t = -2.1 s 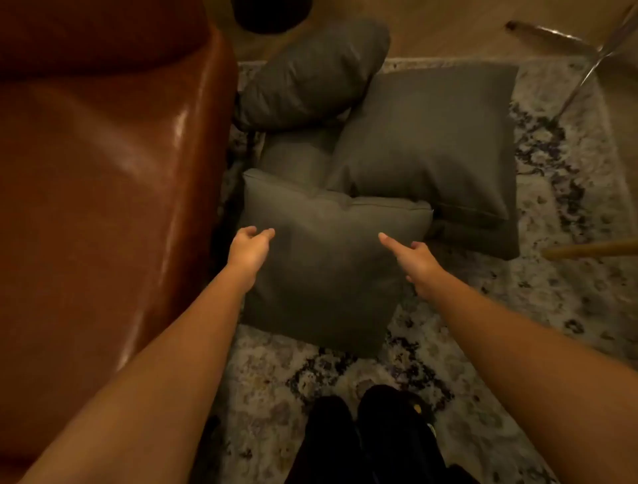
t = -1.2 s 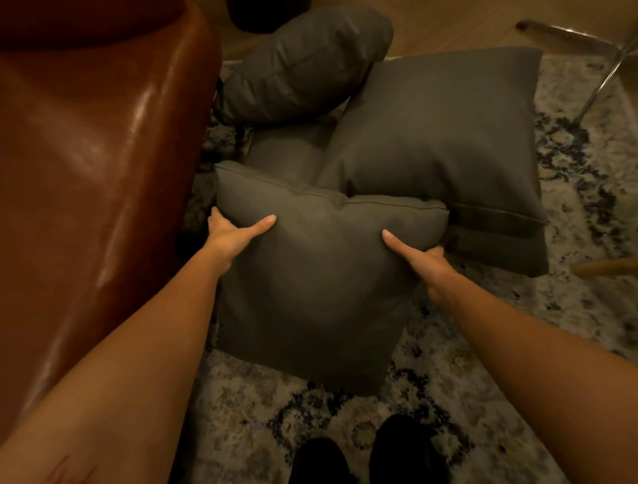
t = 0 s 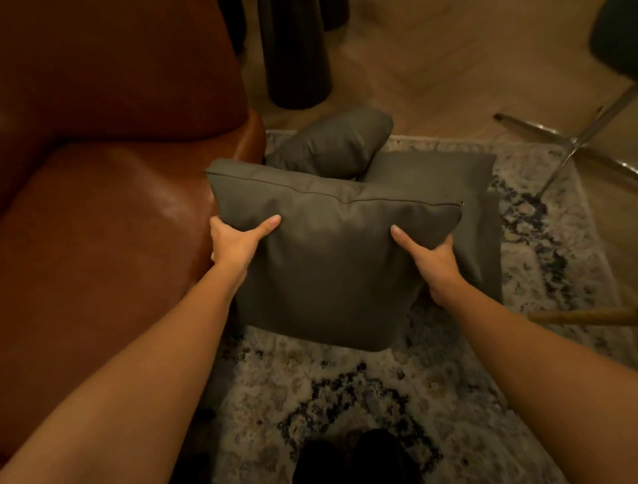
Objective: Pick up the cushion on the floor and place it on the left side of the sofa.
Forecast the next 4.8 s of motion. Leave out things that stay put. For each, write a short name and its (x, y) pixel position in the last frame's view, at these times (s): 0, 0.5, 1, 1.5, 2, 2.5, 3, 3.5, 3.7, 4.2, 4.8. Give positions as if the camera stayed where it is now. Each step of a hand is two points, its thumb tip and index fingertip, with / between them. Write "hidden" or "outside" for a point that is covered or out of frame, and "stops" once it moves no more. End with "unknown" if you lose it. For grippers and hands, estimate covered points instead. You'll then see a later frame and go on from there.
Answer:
grey square cushion: (332, 257) (218, 70) hidden hidden hidden hidden hidden hidden hidden hidden hidden
left hand: (280, 213)/(235, 213) outside unknown
right hand: (393, 227)/(435, 220) outside unknown

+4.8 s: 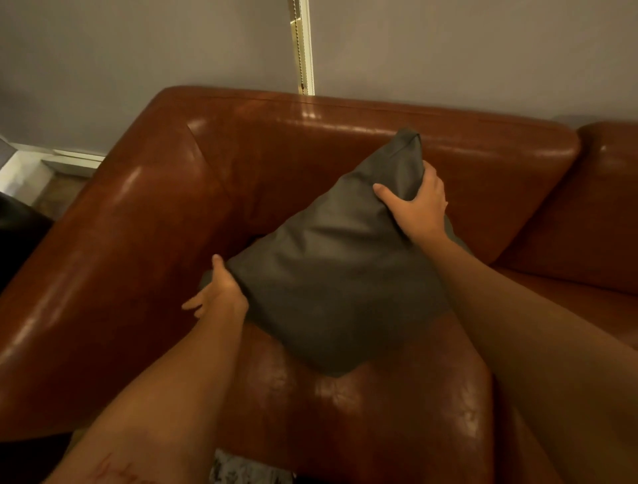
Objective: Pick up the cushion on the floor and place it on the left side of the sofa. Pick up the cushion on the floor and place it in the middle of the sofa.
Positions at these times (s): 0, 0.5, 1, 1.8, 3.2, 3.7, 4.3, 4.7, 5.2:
grey square cushion: (339, 264) (329, 245) (282, 239) (273, 230) (421, 347) hidden hidden hidden hidden
left hand: (217, 253)/(192, 303) (206, 205)/(190, 226) (168, 199)/(138, 212) (181, 200)/(136, 200) outside unknown
right hand: (377, 181)/(419, 158) (400, 150)/(454, 140) (347, 174)/(388, 165) (336, 183)/(381, 167) outside unknown

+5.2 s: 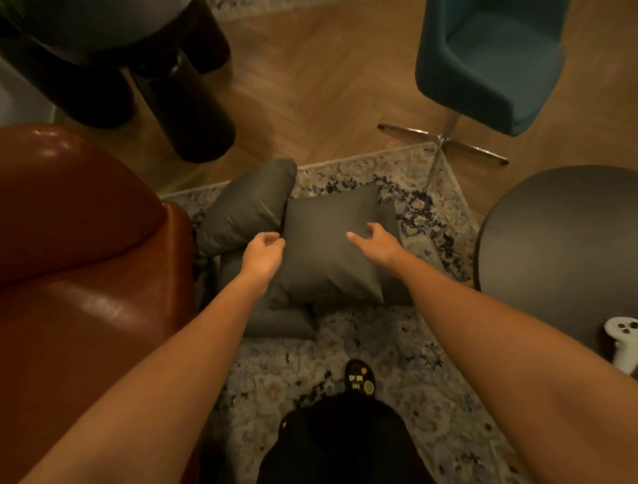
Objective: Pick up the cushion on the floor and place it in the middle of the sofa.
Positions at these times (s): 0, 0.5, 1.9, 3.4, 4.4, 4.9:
grey square cushion: (329, 247) (329, 247) (328, 244) (356, 241) (356, 246) (356, 246)
left hand: (282, 240)/(278, 235) (293, 250)/(289, 249) (305, 256)/(281, 261) (342, 192)/(308, 176) (322, 215)/(310, 204) (323, 235)/(307, 208)
right hand: (347, 231)/(369, 224) (353, 240)/(370, 240) (348, 240)/(369, 246) (369, 247)/(385, 237) (355, 293)/(368, 292) (370, 278)/(389, 274)

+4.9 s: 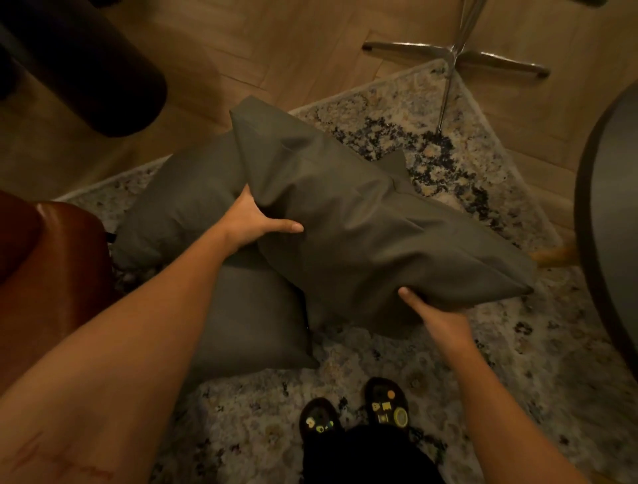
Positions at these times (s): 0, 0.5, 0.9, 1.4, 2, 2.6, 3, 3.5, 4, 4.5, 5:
grey square cushion: (364, 234) (387, 159) hidden hidden hidden hidden hidden hidden hidden hidden hidden
left hand: (303, 226)/(270, 178) (245, 188)/(190, 128) unknown
right hand: (399, 291)/(426, 273) (502, 158)/(543, 148) unknown

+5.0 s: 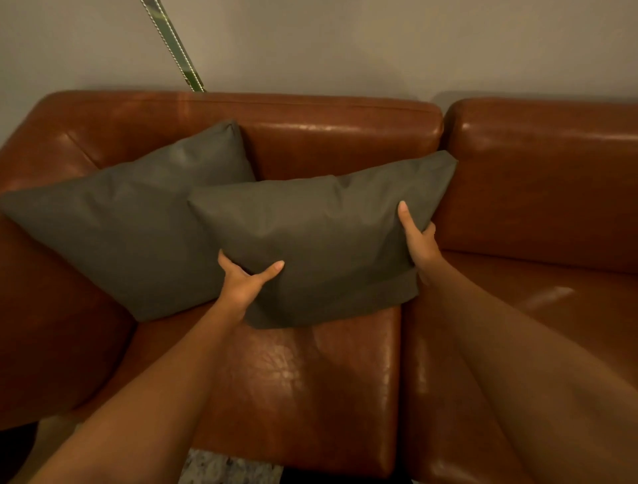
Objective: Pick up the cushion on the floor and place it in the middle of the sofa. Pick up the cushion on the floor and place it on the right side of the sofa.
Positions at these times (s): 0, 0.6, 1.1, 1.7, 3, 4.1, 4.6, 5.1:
left hand: (280, 262)/(226, 244) (290, 263)/(226, 262) (400, 319)/(367, 302) outside outside outside outside outside
right hand: (401, 201)/(420, 215) (396, 234)/(436, 241) (479, 312)/(502, 304) outside outside outside outside outside

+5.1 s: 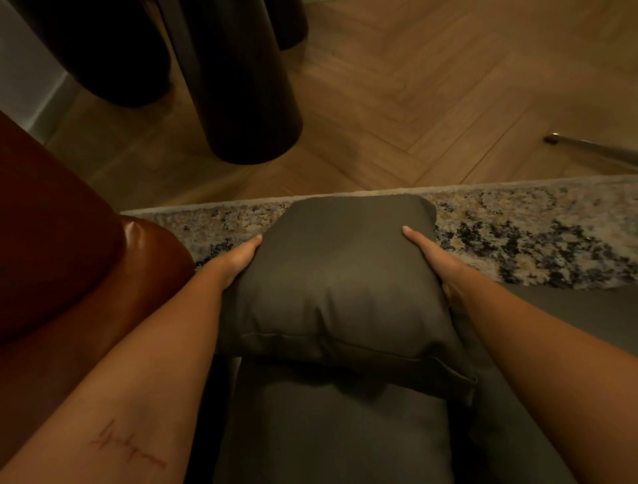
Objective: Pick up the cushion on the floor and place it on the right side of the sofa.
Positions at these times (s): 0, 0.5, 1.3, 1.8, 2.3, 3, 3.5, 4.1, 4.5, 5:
grey square cushion: (344, 289) (364, 271) hidden hidden hidden hidden hidden hidden hidden hidden
left hand: (261, 234)/(265, 258) (248, 175)/(258, 211) unknown
right hand: (398, 226)/(392, 247) (464, 218)/(453, 238) unknown

